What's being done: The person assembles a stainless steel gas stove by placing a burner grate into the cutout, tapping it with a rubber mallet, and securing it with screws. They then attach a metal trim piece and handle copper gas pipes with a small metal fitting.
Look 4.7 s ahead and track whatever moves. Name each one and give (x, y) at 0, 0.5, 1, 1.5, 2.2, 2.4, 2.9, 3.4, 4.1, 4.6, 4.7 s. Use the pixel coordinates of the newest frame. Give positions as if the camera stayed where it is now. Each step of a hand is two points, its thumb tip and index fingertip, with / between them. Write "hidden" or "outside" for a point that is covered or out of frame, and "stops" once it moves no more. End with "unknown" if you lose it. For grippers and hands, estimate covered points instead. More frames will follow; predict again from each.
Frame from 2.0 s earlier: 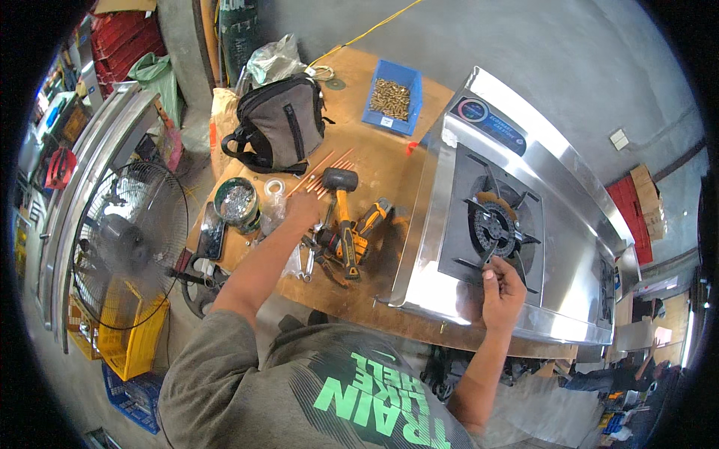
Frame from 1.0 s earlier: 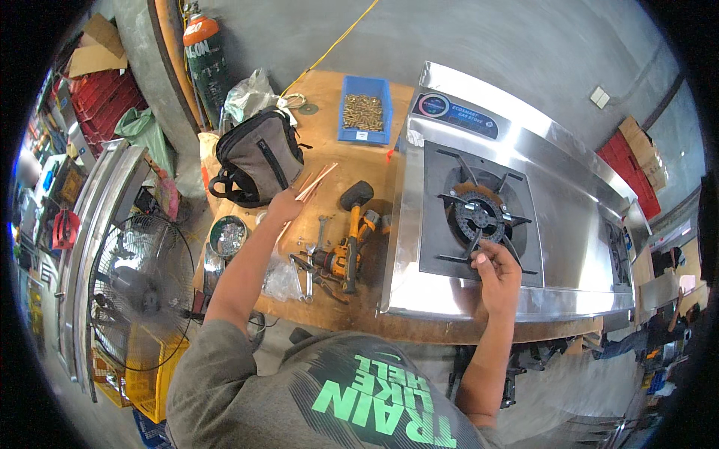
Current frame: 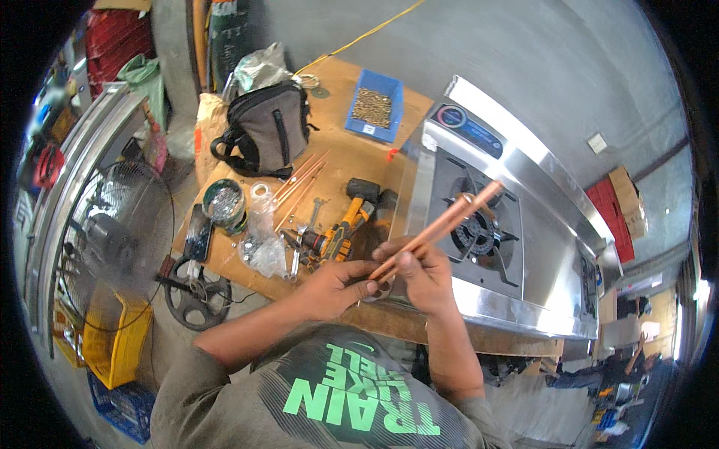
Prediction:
copper pipe: (421, 238) (388, 186) (363, 195) (372, 184) (590, 216) (615, 216) (529, 226) (550, 228) stops
copper pipe: (443, 230) (408, 179) (379, 178) (392, 163) (605, 214) (624, 221) (535, 227) stops
white thread seal tape roll: (261, 192) (261, 192) hidden hidden (326, 138) (457, 155) (525, 193) (508, 224) (515, 230) stops
left hand: (379, 288)/(388, 276) (331, 248)/(326, 229) (275, 203)/(273, 190) (270, 193)/(264, 191) (335, 151)/(340, 128) (476, 179)/(483, 152) (541, 194)/(538, 182) (518, 208)/(516, 209) (520, 239)/(527, 224) (527, 233)/(524, 227) (527, 230)/(524, 225)
right hand: (395, 255)/(383, 248) (394, 173)/(378, 183) (357, 189)/(352, 198) (362, 178)/(352, 186) (620, 208)/(605, 192) (618, 213)/(612, 202) (526, 227)/(522, 218) (522, 251)/(527, 228) (520, 248)/(527, 233) (527, 241)/(533, 222) (526, 242)/(532, 221)

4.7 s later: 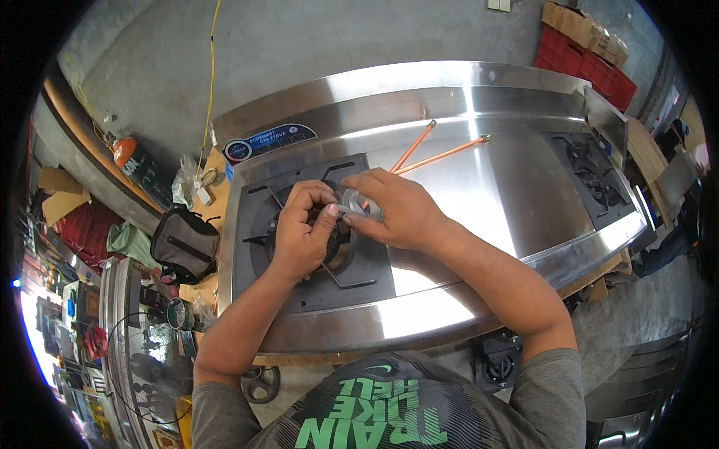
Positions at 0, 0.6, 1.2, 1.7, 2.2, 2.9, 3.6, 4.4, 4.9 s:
copper pipe: (400, 163) (400, 163) (385, 187) (323, 141) (243, 285) (199, 416) (193, 416) (192, 405) (210, 410)
white thread seal tape roll: (361, 205) (355, 205) (381, 165) (394, 150) (322, 217) (206, 401) (207, 398) (210, 383) (217, 390)
left hand: (336, 207)/(330, 202) (334, 208)/(327, 204) (352, 218)/(345, 196) (258, 137)/(255, 131) (245, 347)/(249, 316) (213, 413)/(209, 390) (214, 409)/(207, 401) (206, 396)/(205, 389) (217, 400)/(233, 398)
right hand: (351, 219)/(351, 183) (350, 218)/(350, 190) (378, 166)/(379, 154) (391, 150)/(393, 144) (327, 224)/(329, 220) (211, 405)/(208, 398) (207, 407)/(209, 400) (209, 394)/(208, 386) (219, 404)/(211, 393)

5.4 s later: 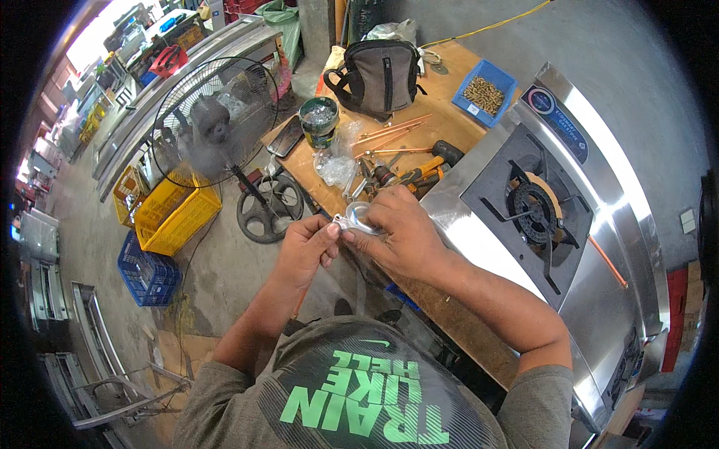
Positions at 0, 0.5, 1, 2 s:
copper pipe: (306, 290) (301, 261) (296, 284) (306, 280)
white thread seal tape roll: (362, 219) (362, 227) (347, 224) (345, 228)
left hand: (332, 223)/(336, 238) (314, 213)/(320, 235) (321, 213)/(325, 224) (326, 216)/(331, 213)
right hand: (351, 241)/(367, 225) (347, 248)/(365, 228) (347, 237)/(343, 212) (351, 238)/(348, 220)

